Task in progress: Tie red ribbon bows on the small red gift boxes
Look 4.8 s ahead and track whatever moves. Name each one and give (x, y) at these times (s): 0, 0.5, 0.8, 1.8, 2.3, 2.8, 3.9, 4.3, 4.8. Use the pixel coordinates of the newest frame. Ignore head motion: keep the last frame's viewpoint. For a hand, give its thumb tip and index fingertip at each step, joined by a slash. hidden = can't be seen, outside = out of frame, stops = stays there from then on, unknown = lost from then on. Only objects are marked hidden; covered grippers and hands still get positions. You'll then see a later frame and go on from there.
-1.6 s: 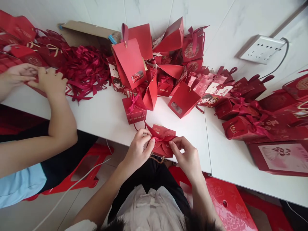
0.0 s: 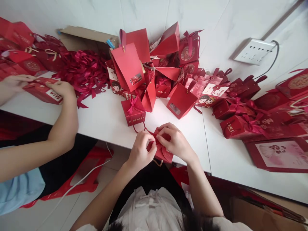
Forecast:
left hand: (152, 141)/(155, 142) (159, 142)/(164, 144) (162, 142)/(164, 143) (163, 143)/(163, 145) (162, 143)/(163, 144) (162, 143)/(163, 144) (155, 142)/(152, 145) (153, 140)/(150, 145) (150, 143)/(145, 147)
right hand: (158, 136)/(157, 139) (183, 136)/(180, 150) (182, 141)/(181, 151) (183, 141)/(179, 133) (169, 123)/(170, 124) (163, 123)/(162, 125) (172, 146)/(179, 159) (176, 144)/(177, 150) (177, 145)/(178, 151)

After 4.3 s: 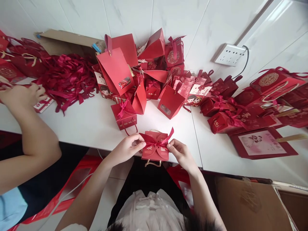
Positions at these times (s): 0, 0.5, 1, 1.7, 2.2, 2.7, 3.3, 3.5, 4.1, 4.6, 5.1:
small red gift box with ribbon bow: (155, 146) (155, 148) (155, 148) (156, 149) (156, 151) (157, 154) (158, 154) (158, 139) (170, 143) (169, 141) (165, 139)
left hand: (146, 142)/(143, 147) (144, 145)/(138, 150) (143, 135)/(143, 135) (156, 126)/(154, 127) (154, 131)/(155, 132) (151, 136)/(154, 139) (147, 138)/(151, 141) (144, 137)/(146, 136) (152, 132)/(152, 134) (162, 139)/(160, 142) (174, 160)/(172, 158)
right hand: (168, 143)/(170, 150) (169, 144)/(171, 150) (172, 134)/(170, 139) (159, 127)/(162, 133) (157, 131)/(159, 136) (161, 129)/(160, 135) (158, 170)/(171, 140) (175, 146)/(186, 131) (182, 143)/(183, 135) (171, 144)/(170, 138) (175, 141)/(172, 137)

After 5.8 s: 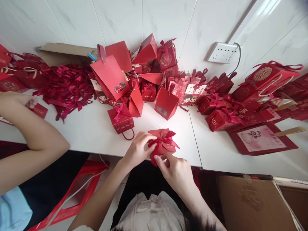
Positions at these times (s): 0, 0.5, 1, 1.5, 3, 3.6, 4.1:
left hand: (155, 142)/(157, 140) (153, 136)/(155, 137) (154, 138)/(161, 141) (159, 139)/(160, 139) (161, 139)/(160, 140) stops
right hand: (157, 156)/(161, 162) (161, 156)/(162, 168) (159, 159)/(161, 169) (167, 154)/(166, 164) (155, 156)/(149, 166) (150, 162)/(146, 172) (171, 154)/(174, 165)

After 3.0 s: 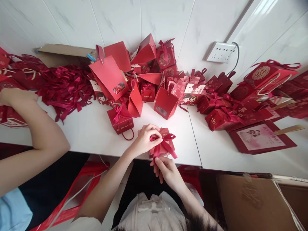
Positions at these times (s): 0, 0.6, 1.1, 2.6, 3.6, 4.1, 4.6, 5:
left hand: (161, 139)/(160, 140) (161, 139)/(161, 141) (161, 140)/(161, 141) (149, 136)/(147, 136) (155, 143)/(152, 153) (152, 156)/(150, 166) (143, 166)/(139, 173) (152, 140)/(151, 141)
right hand: (155, 156)/(149, 166) (150, 162)/(146, 172) (171, 153)/(174, 165) (174, 135)/(175, 144) (156, 153)/(159, 136) (156, 153)/(159, 137) (156, 154)/(159, 138) (154, 156)/(152, 143)

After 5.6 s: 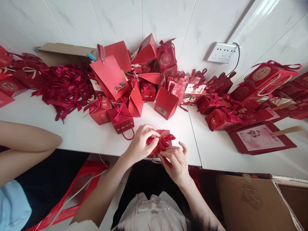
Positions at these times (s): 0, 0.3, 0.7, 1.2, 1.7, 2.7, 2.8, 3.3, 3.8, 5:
left hand: (155, 137)/(159, 137) (159, 140)/(159, 141) (159, 141)/(159, 143) (160, 140)/(160, 140) (160, 141)/(160, 142) (161, 140)/(160, 140) (161, 139)/(160, 137) (154, 136)/(148, 143) (151, 135)/(146, 142) (151, 153)/(148, 162)
right hand: (162, 154)/(160, 155) (156, 158)/(154, 160) (150, 161)/(150, 166) (175, 147)/(174, 163) (171, 153)/(179, 165) (179, 152)/(180, 165) (182, 136)/(180, 151) (170, 134)/(175, 144) (173, 139)/(175, 146) (158, 154)/(165, 130)

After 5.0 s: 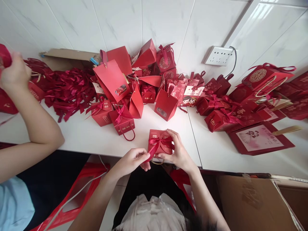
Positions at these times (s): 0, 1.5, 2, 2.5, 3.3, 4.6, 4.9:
small red gift box with ribbon bow: (160, 144) (160, 146) (159, 147) (159, 147) (160, 146) (245, 182) outside
left hand: (152, 153)/(149, 162) (153, 145)/(147, 150) (151, 151)/(145, 163) (141, 142)/(139, 151) (149, 137)/(146, 143) (197, 140)/(196, 142) (259, 199)/(277, 196)
right hand: (158, 154)/(165, 130) (154, 139)/(152, 138) (152, 135)/(152, 138) (182, 128)/(175, 134) (170, 153)/(174, 131) (236, 198)/(302, 189) unknown

